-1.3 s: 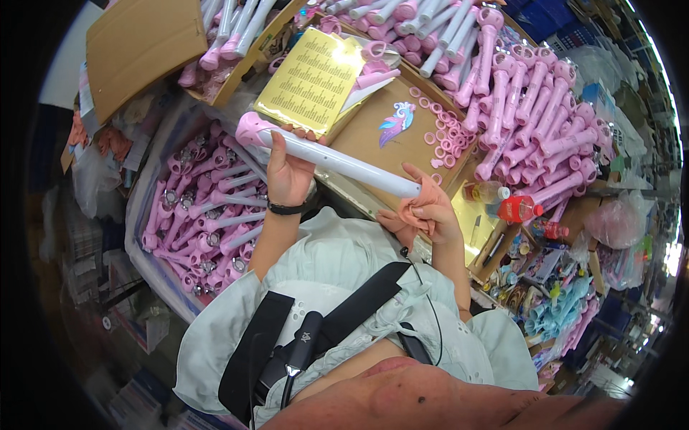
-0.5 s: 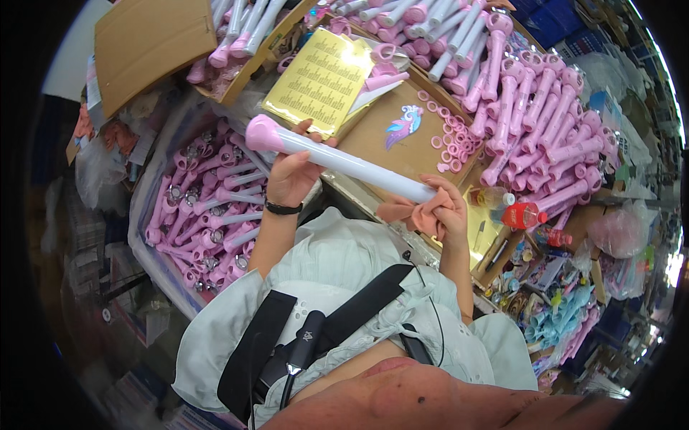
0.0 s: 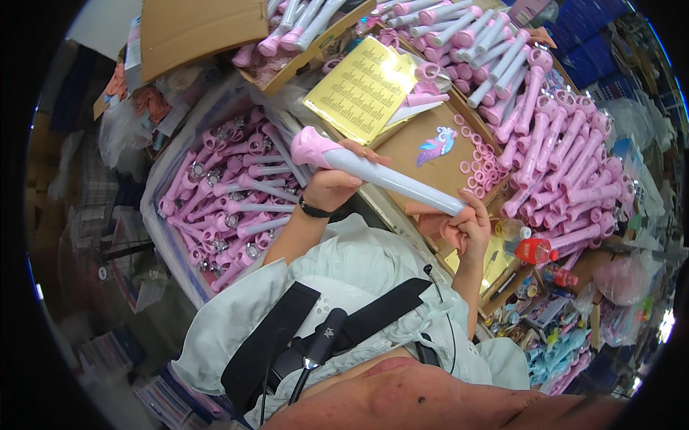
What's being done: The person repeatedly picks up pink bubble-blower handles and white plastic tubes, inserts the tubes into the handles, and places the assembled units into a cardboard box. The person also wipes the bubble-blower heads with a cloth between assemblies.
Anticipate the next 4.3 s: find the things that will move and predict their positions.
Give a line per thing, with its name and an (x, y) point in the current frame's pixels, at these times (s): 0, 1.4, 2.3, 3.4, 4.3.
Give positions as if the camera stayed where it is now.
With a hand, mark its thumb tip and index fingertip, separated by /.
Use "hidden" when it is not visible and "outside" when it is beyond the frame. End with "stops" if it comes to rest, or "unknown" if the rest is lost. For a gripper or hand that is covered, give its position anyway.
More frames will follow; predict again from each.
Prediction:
white tube wand with pink head: (377, 174) (380, 178) (408, 163) (451, 11) hidden
orange cloth: (436, 218) (420, 182) (398, 209) (439, 211) (423, 201)
left hand: (355, 184)/(363, 152) (394, 205)/(397, 183) (413, 183)/(417, 159) (442, 30)/(438, 21) (323, 191)/(325, 191)
right hand: (462, 227)/(464, 194) (398, 207)/(392, 189) (399, 212)/(404, 194) (439, 201)/(445, 195) (430, 197)/(431, 186)

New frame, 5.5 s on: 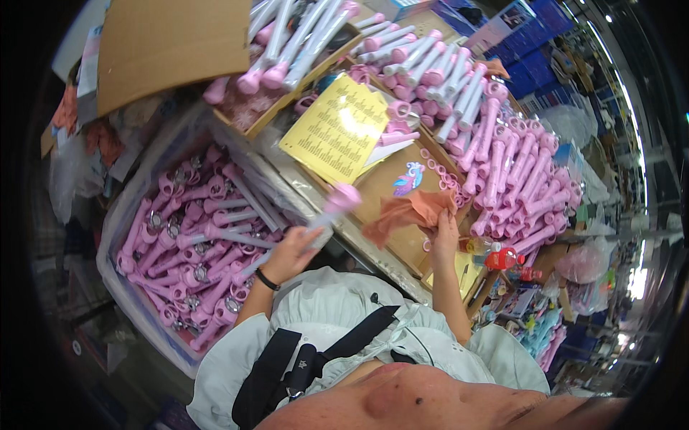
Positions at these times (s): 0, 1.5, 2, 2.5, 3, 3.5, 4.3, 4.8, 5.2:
white tube wand with pink head: (321, 221) (417, 229) (436, 215) (442, 216) (454, 199) (410, 219) (403, 216) (413, 217) (417, 216)
orange cloth: (411, 213) (446, 209) (437, 220) (467, 204) (430, 206) (402, 243) (452, 264) (453, 270) (455, 271)
left hand: (312, 254)/(316, 233) (377, 248)/(378, 234) (396, 245)/(389, 229) (405, 246)/(402, 226) (416, 244)/(412, 228) (423, 222)/(423, 201) (387, 197)/(390, 173) (400, 211)/(404, 172) (409, 218)/(409, 174)
right hand: (445, 213)/(439, 203) (472, 205)/(466, 202) (456, 213)/(442, 205) (471, 205)/(486, 205) (443, 214)/(448, 196) (403, 253)/(402, 222) (467, 260)/(454, 244) (476, 244)/(457, 240) (479, 243)/(461, 242)

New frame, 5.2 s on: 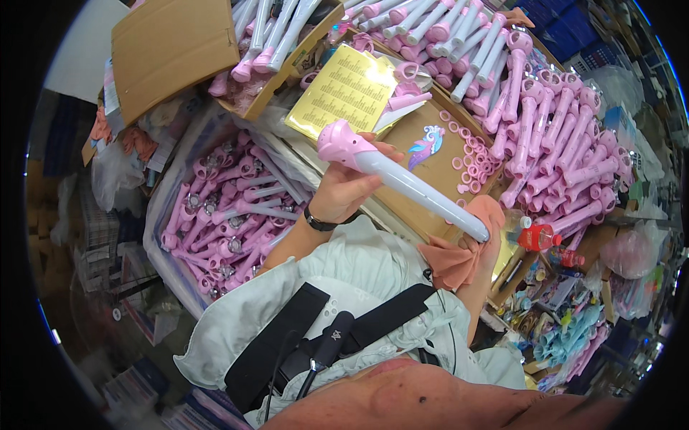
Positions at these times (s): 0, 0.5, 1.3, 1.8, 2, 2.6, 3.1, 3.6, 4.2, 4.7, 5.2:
white tube wand with pink head: (404, 181) (401, 182) (408, 185) (403, 180) (405, 190) (410, 189) (405, 103) (438, 4) (435, 12) stops
orange cloth: (465, 247) (462, 244) (457, 240) (455, 241) (449, 242) (439, 238) (446, 199) (434, 189) (437, 196) stops
pink bubble-blower handle: (514, 76) (514, 76) (514, 76) (514, 76) (514, 76) (514, 76) (514, 76) (514, 76) (514, 76) (515, 73) (560, 96)
left hand: (376, 181)/(374, 133) (369, 182)/(365, 130) (352, 147)/(354, 133) (389, 182)/(392, 151) (404, 205)/(409, 179) (418, 211)/(413, 174) (405, 168)/(405, 158) (431, 28)/(419, 21) (400, 78)/(395, 63) (345, 180)/(345, 177) (356, 177)/(356, 174)
right hand: (496, 216)/(472, 214) (493, 218)/(473, 215) (487, 218)/(470, 213) (486, 213)/(470, 208) (475, 210)/(462, 208) (446, 210)/(434, 217) (452, 192)/(470, 185) (432, 210)/(439, 203) (446, 180)/(452, 171) (501, 106)/(518, 105) (526, 118)/(536, 121)

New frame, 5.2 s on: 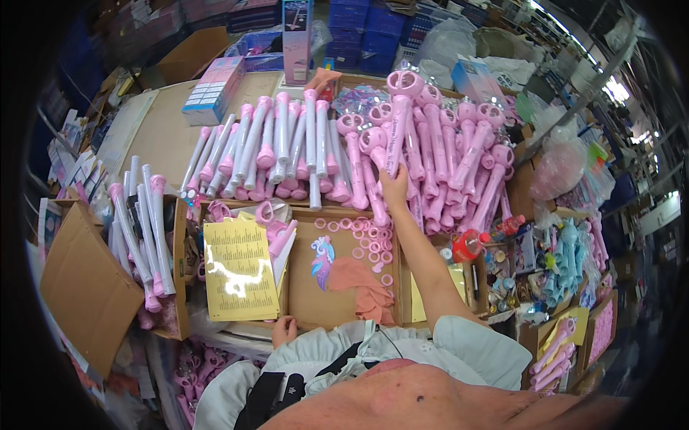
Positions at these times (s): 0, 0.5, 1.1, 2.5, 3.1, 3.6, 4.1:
pink bubble-blower handle: (397, 124) (455, 125) (446, 126) (424, 133) stops
pink bubble-blower handle: (380, 167) (380, 167) (380, 167) (396, 155) (370, 176) (366, 177) (369, 188)
left hand: (293, 321)/(292, 318) (298, 321)/(295, 318) (306, 323)/(303, 319) (312, 326)/(310, 322) stops
right hand: (383, 170)/(394, 162) (434, 154)/(442, 155) (425, 159)/(443, 157) (386, 195)/(400, 185) (366, 217)/(380, 207) (360, 215)/(369, 209) (373, 216)/(365, 219)

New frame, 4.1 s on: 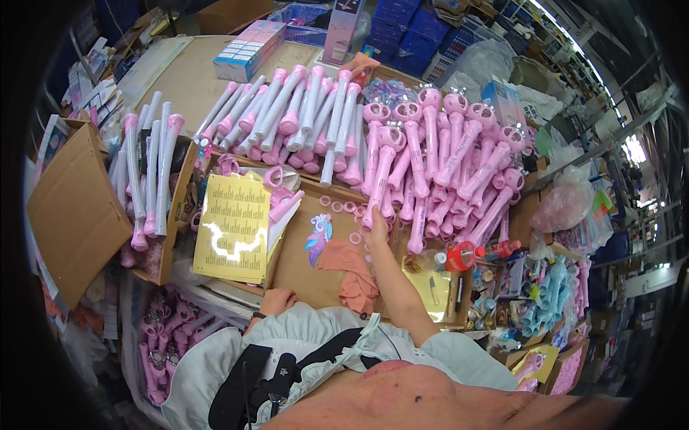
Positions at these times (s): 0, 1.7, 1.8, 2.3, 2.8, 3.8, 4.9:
white tube wand with pink head: hidden (259, 353) (244, 360) (280, 279) (336, 301) (345, 288) (358, 263)
orange cloth: (351, 272) (356, 273) (358, 283) (346, 277) (360, 289) (340, 273) (341, 303)
left hand: (294, 298)/(293, 295) (255, 348)/(256, 349) (240, 353)/(238, 357) (282, 316)/(259, 287) (317, 333)/(317, 306) (339, 328)/(330, 296) (345, 332)/(332, 308)
right hand: (378, 206)/(369, 208) (378, 265)/(379, 261) (377, 261)/(376, 259) (374, 255)/(366, 253) (364, 256)/(358, 250) (372, 266)/(355, 259) (328, 296)/(322, 285)

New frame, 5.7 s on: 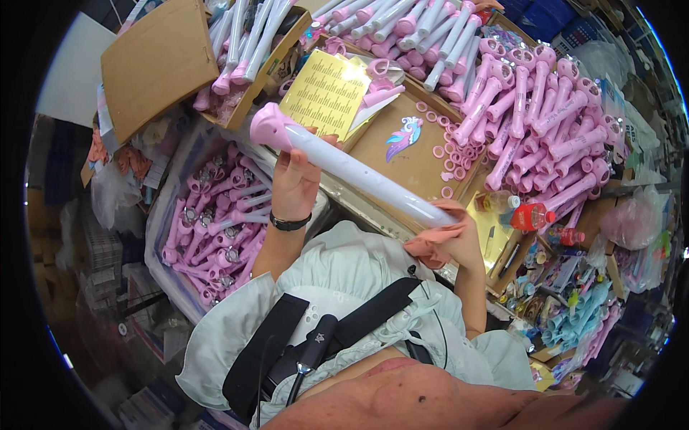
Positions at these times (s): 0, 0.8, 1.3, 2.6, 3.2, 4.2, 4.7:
white tube wand with pink head: (350, 170) (371, 189) (362, 184) (379, 216) (336, 196) (479, 58) (476, 58)
orange cloth: (435, 239) (447, 234) (450, 222) (399, 194) (415, 222) (455, 112) (449, 118)
left hand: (293, 155)/(311, 130) (299, 187)/(312, 150) (299, 183)/(312, 155) (381, 253)/(389, 226) (300, 211)/(293, 173) (361, 206)/(361, 189) (359, 213)/(357, 197)
right hand: (424, 240)/(433, 207) (439, 229)/(453, 204) (440, 219)/(457, 191) (390, 204)/(392, 183) (410, 224)/(416, 199) (460, 88)/(456, 83) (460, 99)/(461, 95)

